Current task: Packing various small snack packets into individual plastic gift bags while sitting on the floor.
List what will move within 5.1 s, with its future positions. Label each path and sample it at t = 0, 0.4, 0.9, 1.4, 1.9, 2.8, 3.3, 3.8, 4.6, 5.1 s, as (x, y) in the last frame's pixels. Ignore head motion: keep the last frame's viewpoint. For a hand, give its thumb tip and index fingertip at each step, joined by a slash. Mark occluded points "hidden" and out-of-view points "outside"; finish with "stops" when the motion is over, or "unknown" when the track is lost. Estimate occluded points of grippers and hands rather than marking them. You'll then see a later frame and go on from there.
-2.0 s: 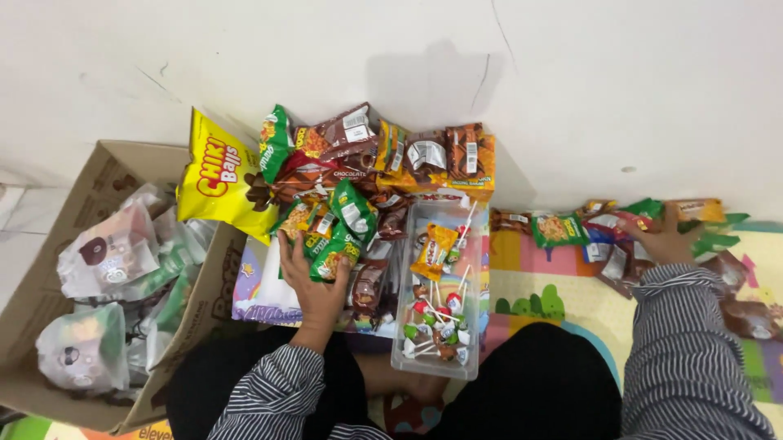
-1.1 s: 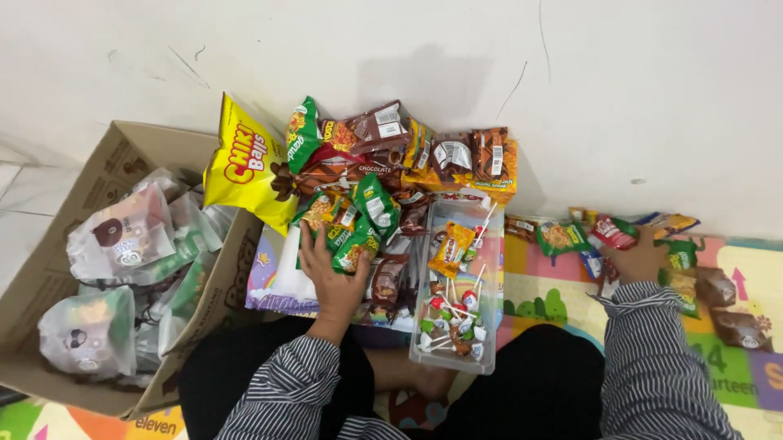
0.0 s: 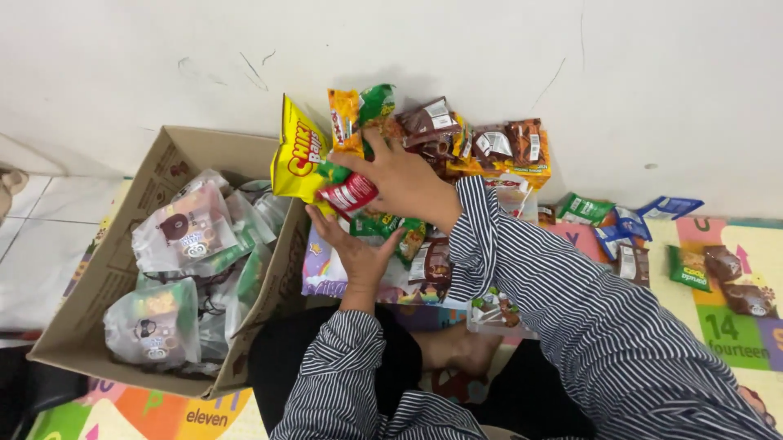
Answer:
frosted drawstring gift bag with bear print: hidden hidden hidden hidden hidden hidden hidden hidden (454, 264) (490, 282)
green Garuda snack packet: (377, 104) (393, 114) stops
red snack packet: (350, 193) (359, 205) (375, 204) (413, 214) (412, 265) stops
brown panda snack packet: (431, 260) (431, 260) (431, 260) (431, 260) (431, 260) (451, 247) (458, 239) (455, 237) (461, 246) (461, 246)
orange wafer packet: (345, 119) (313, 194) (315, 192) (352, 205) hidden hidden hidden hidden hidden hidden
green Garuda snack packet: (335, 171) (344, 164) (360, 191) stops
left hand: (404, 228)/(326, 212) (396, 223)/(325, 199) (377, 217)/(337, 192) (365, 212)/(325, 185) (301, 218)/(290, 205) (423, 273)/(370, 211) (426, 265)/(389, 208) (428, 264)/(392, 209) (426, 259)/(390, 209) (438, 267)/(395, 224)
right hand: (372, 201)/(333, 155) (380, 213)/(354, 162) (588, 211)/(599, 193) (594, 251)/(602, 240) (575, 262)/(581, 252) (422, 301)/(423, 281) (445, 276)/(447, 268) (446, 270)/(449, 265) (466, 251)/(467, 250) (528, 247)/(523, 238)

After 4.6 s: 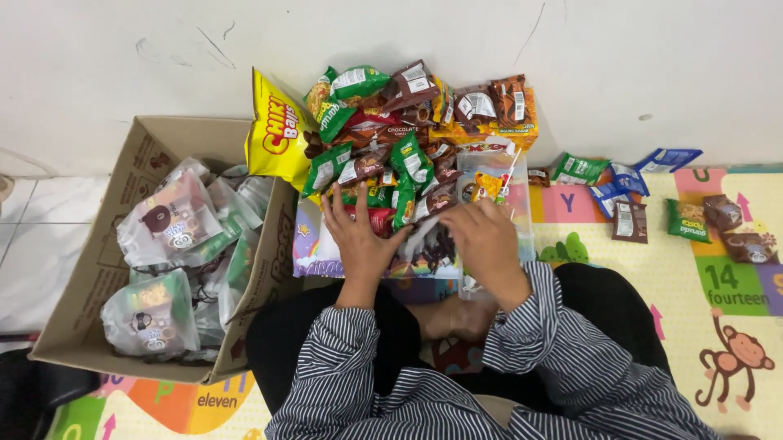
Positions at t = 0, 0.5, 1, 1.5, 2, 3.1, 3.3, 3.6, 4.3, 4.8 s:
frosted drawstring gift bag with bear print: (431, 232) (464, 246) (466, 280) (464, 280) (450, 284) (328, 311) (320, 307) (320, 299) (346, 228) (411, 203)
green Garuda snack packet: (358, 82) (358, 82) (358, 82) (358, 82) (358, 82) (358, 82) (358, 82) (354, 81) (503, 176) (492, 244)
left hand: (407, 231)/(363, 184) (414, 237)/(364, 197) (441, 253)/(439, 248) (454, 242)/(460, 227) (432, 288)/(418, 283) (292, 317)/(305, 270) (282, 321)/(290, 270) (285, 315)/(289, 267) (316, 242)/(307, 194) (396, 222)/(398, 175)
right hand: (441, 218)/(443, 217) (500, 206)/(494, 198) (481, 275)/(475, 227) (478, 256)/(473, 233) (478, 275)/(472, 282) (410, 167)/(398, 130) (382, 119)/(371, 66) (369, 95)/(367, 68) (501, 182)/(510, 167) (466, 265)/(497, 235)

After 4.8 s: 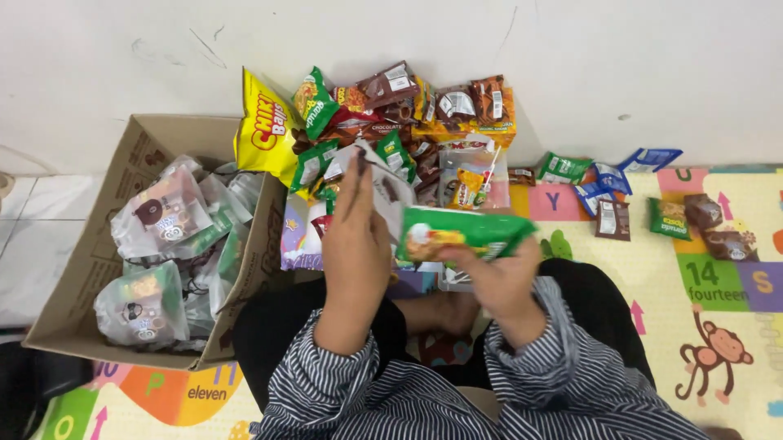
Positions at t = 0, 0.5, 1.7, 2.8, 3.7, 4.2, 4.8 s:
frosted drawstring gift bag with bear print: (382, 196) (390, 174) (414, 204) (439, 224) (422, 236) (297, 177) (299, 184)
green Garuda snack packet: (462, 236) (449, 219) (398, 199) (414, 223) (395, 242) (282, 211) (281, 214)
left hand: (368, 214)/(369, 168) (418, 230)/(441, 193) (472, 286)/(486, 256) (375, 199)/(381, 202) (391, 253)/(389, 220) (257, 211)/(269, 201) (258, 209)/(272, 192)
right hand: (435, 255)/(465, 227) (430, 229)/(450, 203) (456, 241)/(457, 239) (486, 262)/(482, 258) (460, 234)/(450, 230) (436, 211)/(435, 202) (422, 233)/(416, 200)

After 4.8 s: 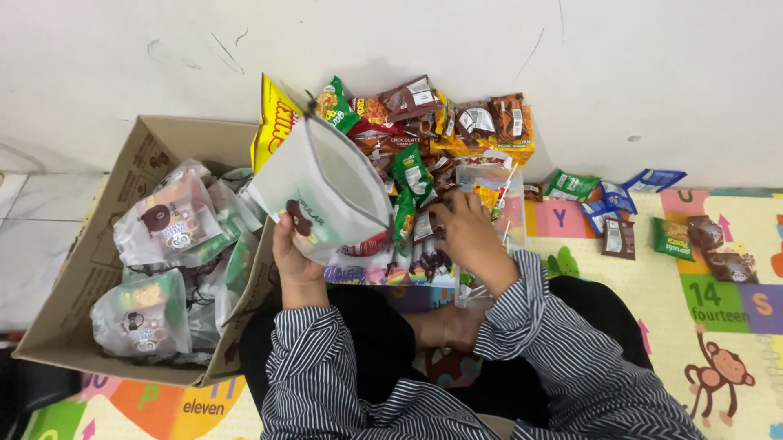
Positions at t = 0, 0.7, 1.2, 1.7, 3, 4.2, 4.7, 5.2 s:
frosted drawstring gift bag with bear print: (321, 189) (376, 205) (395, 214) (433, 225) (450, 213) (455, 222) (375, 184) (301, 161)
green Garuda snack packet: (301, 220) (353, 225) (371, 230) hidden hidden hidden (374, 216) (303, 211)
red snack packet: (365, 246) (365, 246) (365, 246) (365, 246) (365, 246) (365, 246) (365, 246) (372, 304)
brown panda snack packet: (429, 222) (518, 188) (489, 217) (427, 214) (432, 203) (422, 212) (329, 187) (251, 188)
left hand: (278, 214)/(293, 197) (338, 216)/(339, 209) (366, 219)/(359, 208) (416, 246)/(400, 212) (429, 238)/(403, 193) (429, 249)/(415, 221) (347, 198)/(336, 180) (283, 209)/(279, 181)
right hand: (439, 244)/(433, 210) (543, 187)/(541, 183) (480, 232)/(501, 192) (471, 233)/(470, 221) (474, 241)/(481, 227) (567, 195)/(510, 197) (508, 240)/(514, 247) (375, 332)/(365, 285)

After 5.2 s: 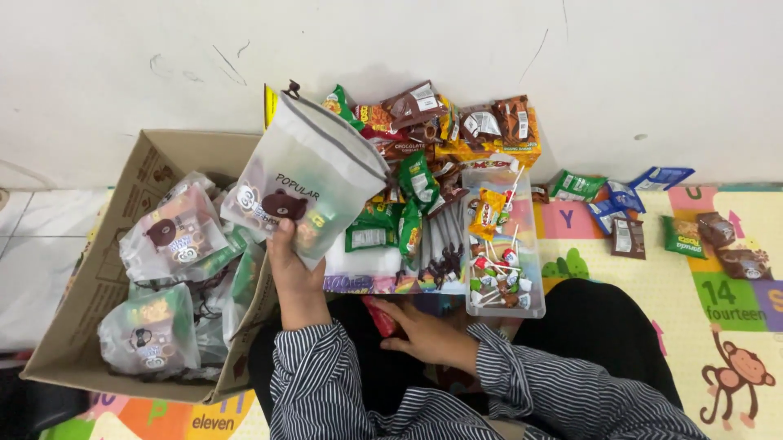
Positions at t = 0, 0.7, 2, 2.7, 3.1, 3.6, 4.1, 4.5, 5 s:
frosted drawstring gift bag with bear print: (306, 177) (325, 186) (405, 218) (423, 229) (436, 237) (436, 239) (436, 247) (429, 245) (443, 228)
green Garuda snack packet: (308, 226) (329, 225) (392, 244) (407, 253) (415, 260) (415, 262) (409, 272) (412, 274) (413, 244)
red snack packet: (380, 318) (447, 210) hidden hidden hidden hidden hidden hidden hidden
brown panda snack packet: (257, 205) (277, 204) (370, 208) (386, 215) (401, 221) (398, 222) (399, 230) (393, 233) (408, 245)
orange wafer packet: (487, 213) (487, 213) (506, 210) (503, 214) (491, 211) (473, 208) (467, 217) stops
left hand: (289, 225)/(284, 198) (304, 223)/(295, 198) (380, 241)/(370, 220) (394, 248)/(388, 225) (407, 254)/(402, 229) (398, 242)/(397, 222) (402, 262)/(398, 232) (411, 265)/(403, 230) (427, 259)/(410, 236)
right hand: (384, 345)/(372, 297) (434, 235)/(464, 181) (503, 215)/(509, 193) (503, 229)/(515, 205) (523, 225)/(504, 229) (512, 236)/(500, 223) (483, 249)/(480, 246) (481, 251)/(465, 246) (490, 255)/(503, 236)

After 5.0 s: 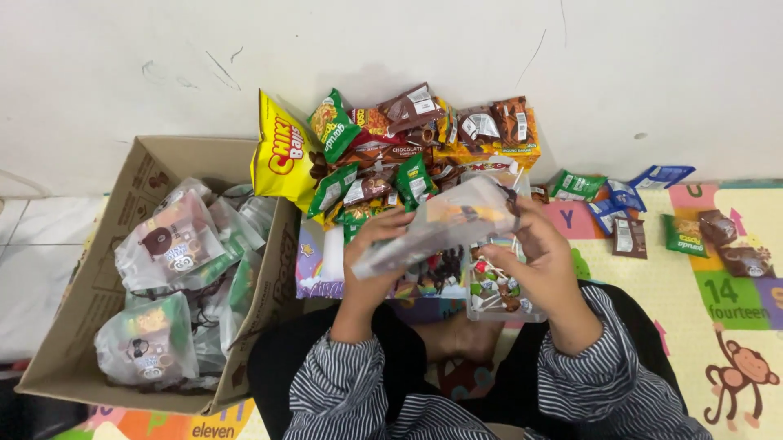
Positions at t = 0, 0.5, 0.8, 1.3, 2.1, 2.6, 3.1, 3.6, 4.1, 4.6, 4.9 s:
frosted drawstring gift bag with bear print: (438, 226) (455, 221) (450, 222) (445, 223) (457, 234) (474, 247) (427, 216) (449, 224) (459, 237) (448, 238) (395, 207)
green Garuda snack packet: (409, 242) (410, 206) (405, 207) (409, 204) (428, 212) (446, 224) (393, 205) (412, 220) (425, 227) (412, 228) (356, 204)
brown panda snack packet: (404, 243) (422, 258) (419, 256) hidden hidden hidden hidden hidden hidden hidden hidden
orange wafer packet: (459, 211) (488, 210) (481, 215) (471, 230) (463, 258) (444, 269) (417, 244) (438, 263) (446, 273) (436, 271) (385, 253)
left hand: (422, 258)/(404, 235) (406, 233)/(343, 198) (369, 216)/(409, 223) (429, 254)/(413, 223) (460, 268)/(402, 203) (464, 273)/(417, 204) (426, 250)/(393, 209) (429, 254)/(405, 223) (436, 256)/(416, 233) (431, 254)/(405, 233) (363, 223)/(351, 215)
right hand: (486, 253)/(498, 234) (503, 237)/(514, 212) (488, 249)/(498, 233) (515, 223)/(509, 220) (487, 268)/(492, 259) (487, 276)/(476, 259) (557, 208)/(536, 181) (503, 248)/(509, 242) (501, 254)/(501, 257) (491, 271)/(491, 264) (527, 227)/(526, 212)

